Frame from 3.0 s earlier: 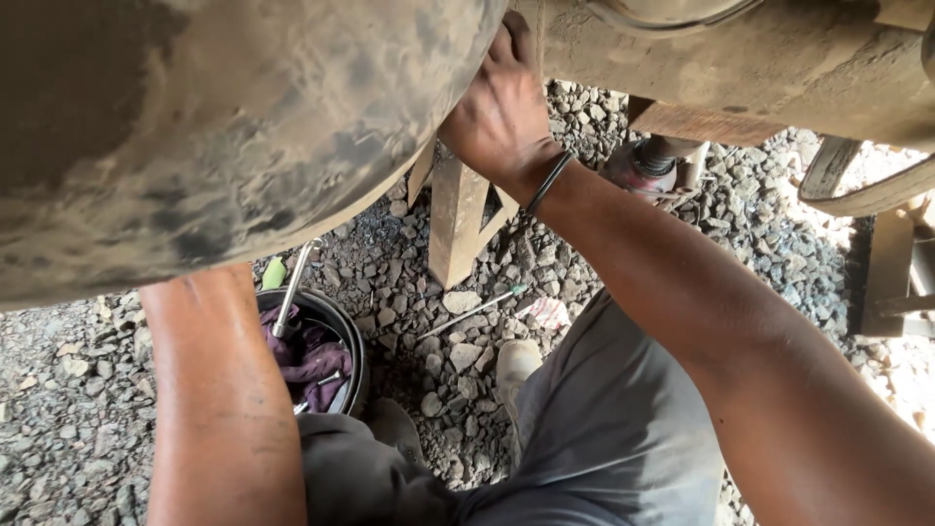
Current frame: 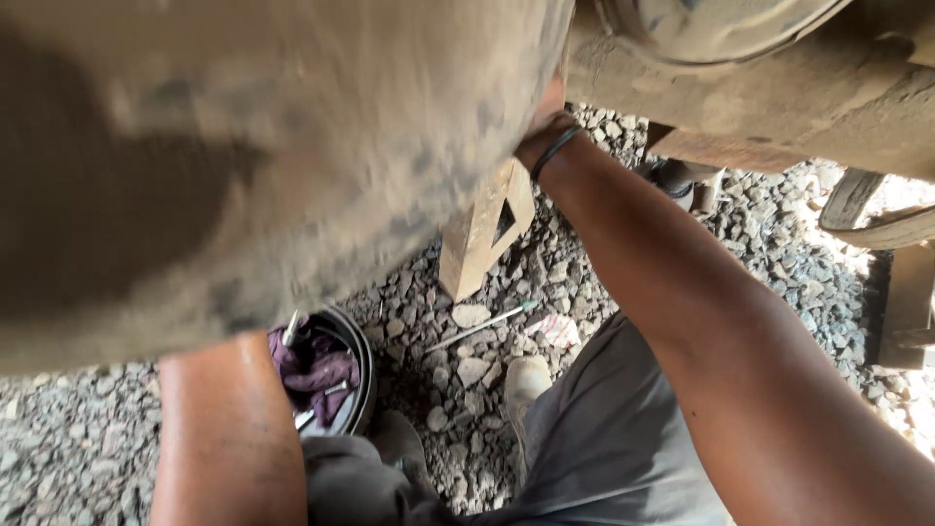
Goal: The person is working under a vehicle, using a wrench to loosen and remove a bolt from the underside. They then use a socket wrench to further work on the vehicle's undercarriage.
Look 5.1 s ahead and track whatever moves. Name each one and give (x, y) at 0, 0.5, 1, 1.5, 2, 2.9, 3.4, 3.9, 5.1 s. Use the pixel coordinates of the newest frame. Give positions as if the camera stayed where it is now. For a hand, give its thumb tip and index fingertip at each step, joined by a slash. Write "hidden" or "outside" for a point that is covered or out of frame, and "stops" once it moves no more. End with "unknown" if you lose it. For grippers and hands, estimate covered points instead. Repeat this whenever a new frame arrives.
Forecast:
long silver offset ring wrench: hidden hidden hidden (353, 216) (303, 229) (332, 223) (349, 220) (324, 269) (349, 220)
right hand: (445, 81)/(449, 39) (429, 47)/(435, 6) (497, 108)/(440, 121) (433, 196)/(418, 169) (424, 207)/(417, 179) (429, 202)/(428, 177) (427, 213)/(429, 193) (442, 305)/(427, 284) (466, 235)/(485, 217)

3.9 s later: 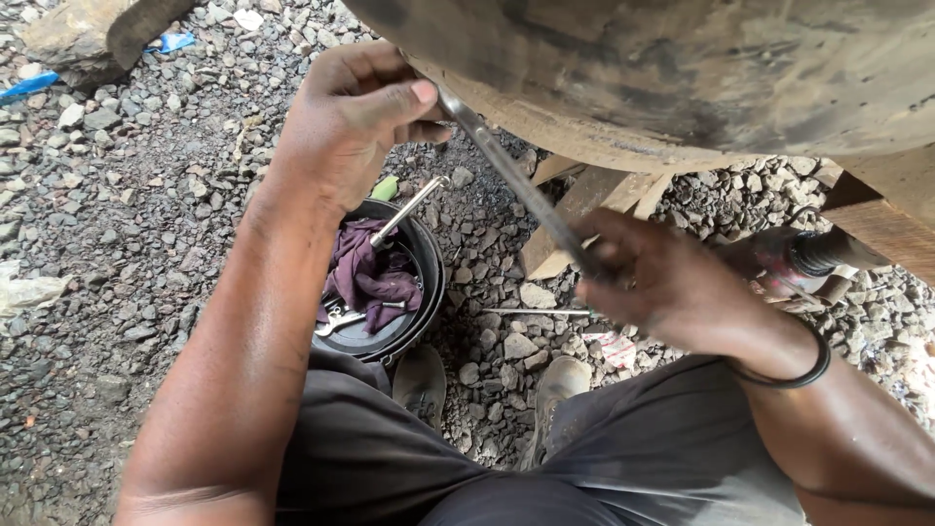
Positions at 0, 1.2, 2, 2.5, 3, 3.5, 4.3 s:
long silver offset ring wrench: (523, 190) (549, 161) (495, 209) (509, 191) (522, 174) (487, 213) (542, 152)
left hand: (427, 90)/(438, 75) (408, 38)/(423, 78) (402, 49)/(417, 59) (401, 41)/(413, 32) (408, 44)/(424, 45) (389, 43)/(409, 32) (425, 85)/(447, 71)
right hand: (590, 274)/(583, 249) (617, 227)/(639, 221) (509, 299)/(500, 291) (607, 129)/(608, 109) (578, 253)/(578, 249) (504, 324)/(496, 291) (621, 202)/(605, 180)

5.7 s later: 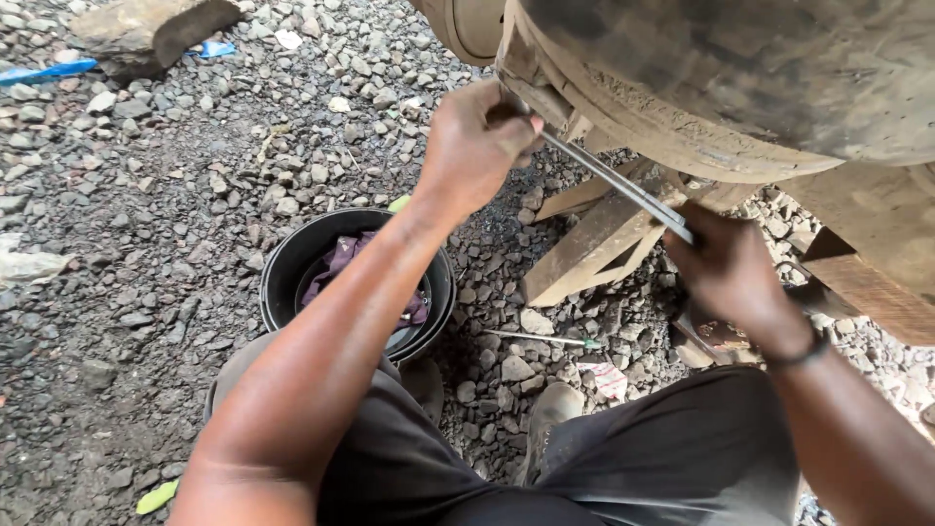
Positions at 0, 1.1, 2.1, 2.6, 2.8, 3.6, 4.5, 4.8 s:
long silver offset ring wrench: (614, 178) hidden hidden (595, 170) (591, 195) (627, 236) (607, 192) (631, 195)
left hand: (532, 118)/(534, 118) (514, 114)/(522, 117) (487, 114)/(497, 90) (513, 156)/(511, 139) (515, 168)/(522, 147) (533, 165)/(517, 162) (523, 101)/(542, 101) (477, 54)/(538, 87)
right hand: (679, 231)/(676, 223) (676, 172)/(683, 153) (614, 66)/(621, 44) (643, 188)/(644, 170) (631, 226)/(635, 218) (583, 228)/(578, 210) (687, 246)/(635, 257) (687, 243)/(676, 230)

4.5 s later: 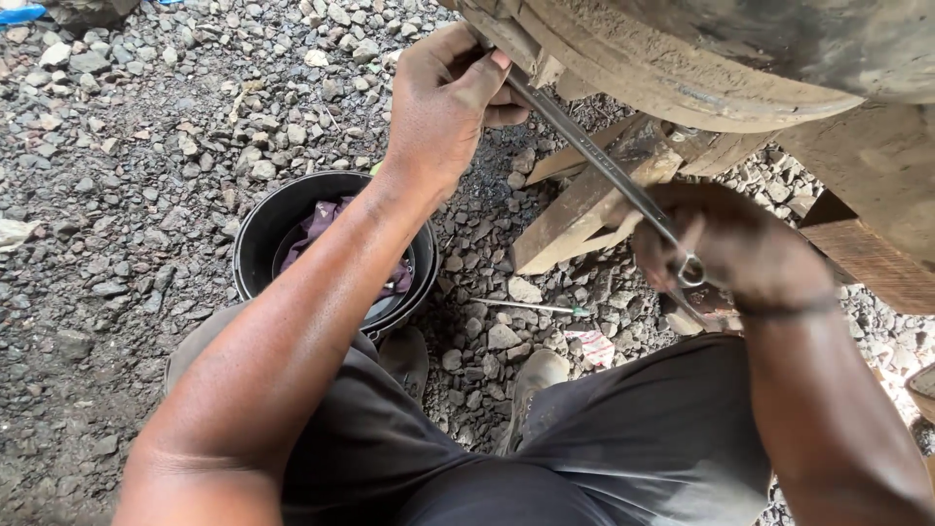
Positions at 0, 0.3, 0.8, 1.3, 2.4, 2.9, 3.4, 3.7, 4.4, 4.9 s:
long silver offset ring wrench: (592, 153) (617, 158) (595, 147) hidden hidden (577, 101) hidden hidden hidden hidden
left hand: (500, 48)/(522, 49) outside/(517, 33) outside/(491, 32) outside/(497, 31) (459, 47)/(483, 68) (461, 7)/(496, 31) (528, 4)/(522, 14) (515, 56)/(507, 57) (523, 56)/(514, 44) (574, 130)/(579, 108)
right hand: (675, 213)/(620, 225) (676, 210)/(666, 196) (672, 202)/(659, 194) (670, 125)/(654, 106) (655, 19)/(651, 21) (664, 58)/(662, 55) (667, 142)/(665, 134) (696, 181)/(695, 170) (741, 179)/(736, 175) (561, 191)/(562, 196)

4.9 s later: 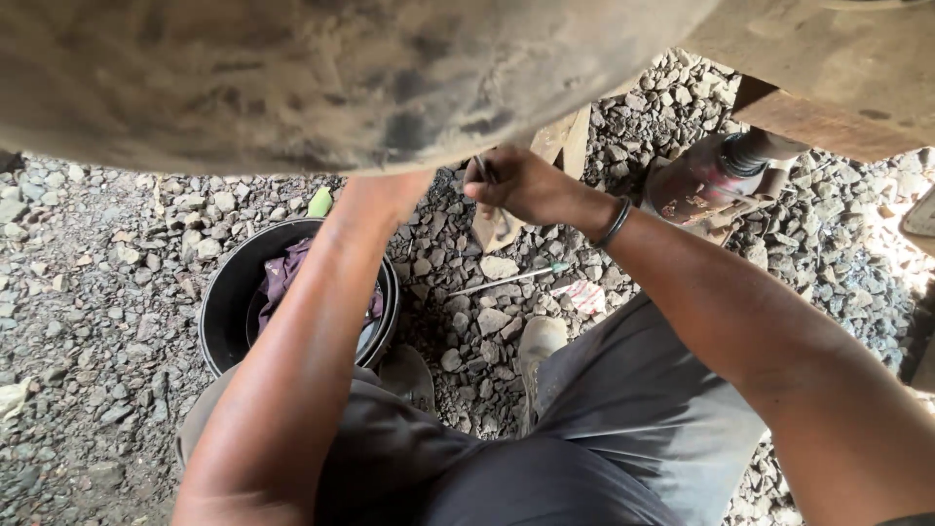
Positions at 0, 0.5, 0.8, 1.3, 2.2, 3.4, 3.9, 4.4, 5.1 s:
long silver offset ring wrench: hidden (577, 186) (628, 222) (635, 298) (604, 101) (593, 341) (588, 98) (653, 219) (633, 299)
left hand: (446, 124)/(443, 97) (476, 182)/(476, 154) (486, 166)/(490, 150) (473, 164)/(501, 135) (500, 162)/(480, 146) (487, 169)/(492, 146) (495, 157)/(476, 140) (495, 150)/(494, 129) (505, 152)/(504, 138)
right hand: (460, 189)/(467, 191) (579, 208)/(569, 185) (560, 359)/(541, 323) (570, 299)/(547, 219) (599, 59)/(551, 75) (572, 370)/(545, 281) outside/(551, 49) (662, 223)/(589, 185) (630, 308)/(574, 248)

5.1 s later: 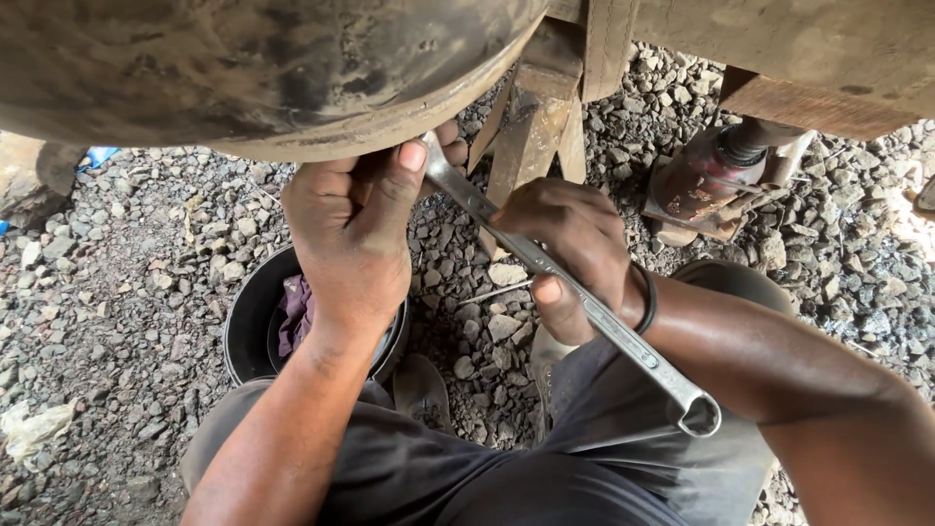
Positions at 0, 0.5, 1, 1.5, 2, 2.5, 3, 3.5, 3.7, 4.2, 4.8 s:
long silver offset ring wrench: (558, 278) (586, 153) (577, 196) (589, 187) (557, 177) (550, 135) (497, 94) (507, 103) (516, 137) (492, 270) (460, 309)
left hand: (414, 148)/(422, 136) (427, 145)/(417, 120) (408, 177)/(405, 175) (423, 151)/(417, 132) (403, 128)/(412, 119) (447, 126)/(428, 124) (429, 145)/(411, 139) (439, 171)/(423, 167) (438, 178)/(426, 172) (404, 157)/(415, 140) (410, 147)/(418, 117)
right hand: (549, 286)/(506, 234) (592, 152)/(537, 128) (578, 193)/(529, 173) (594, 225)/(571, 172) (619, 179)/(620, 166) (619, 108)/(622, 108) (531, 67)/(535, 51) (553, 69)/(548, 72) (575, 109)/(571, 99) (576, 392)/(574, 329) (491, 464)/(489, 428)

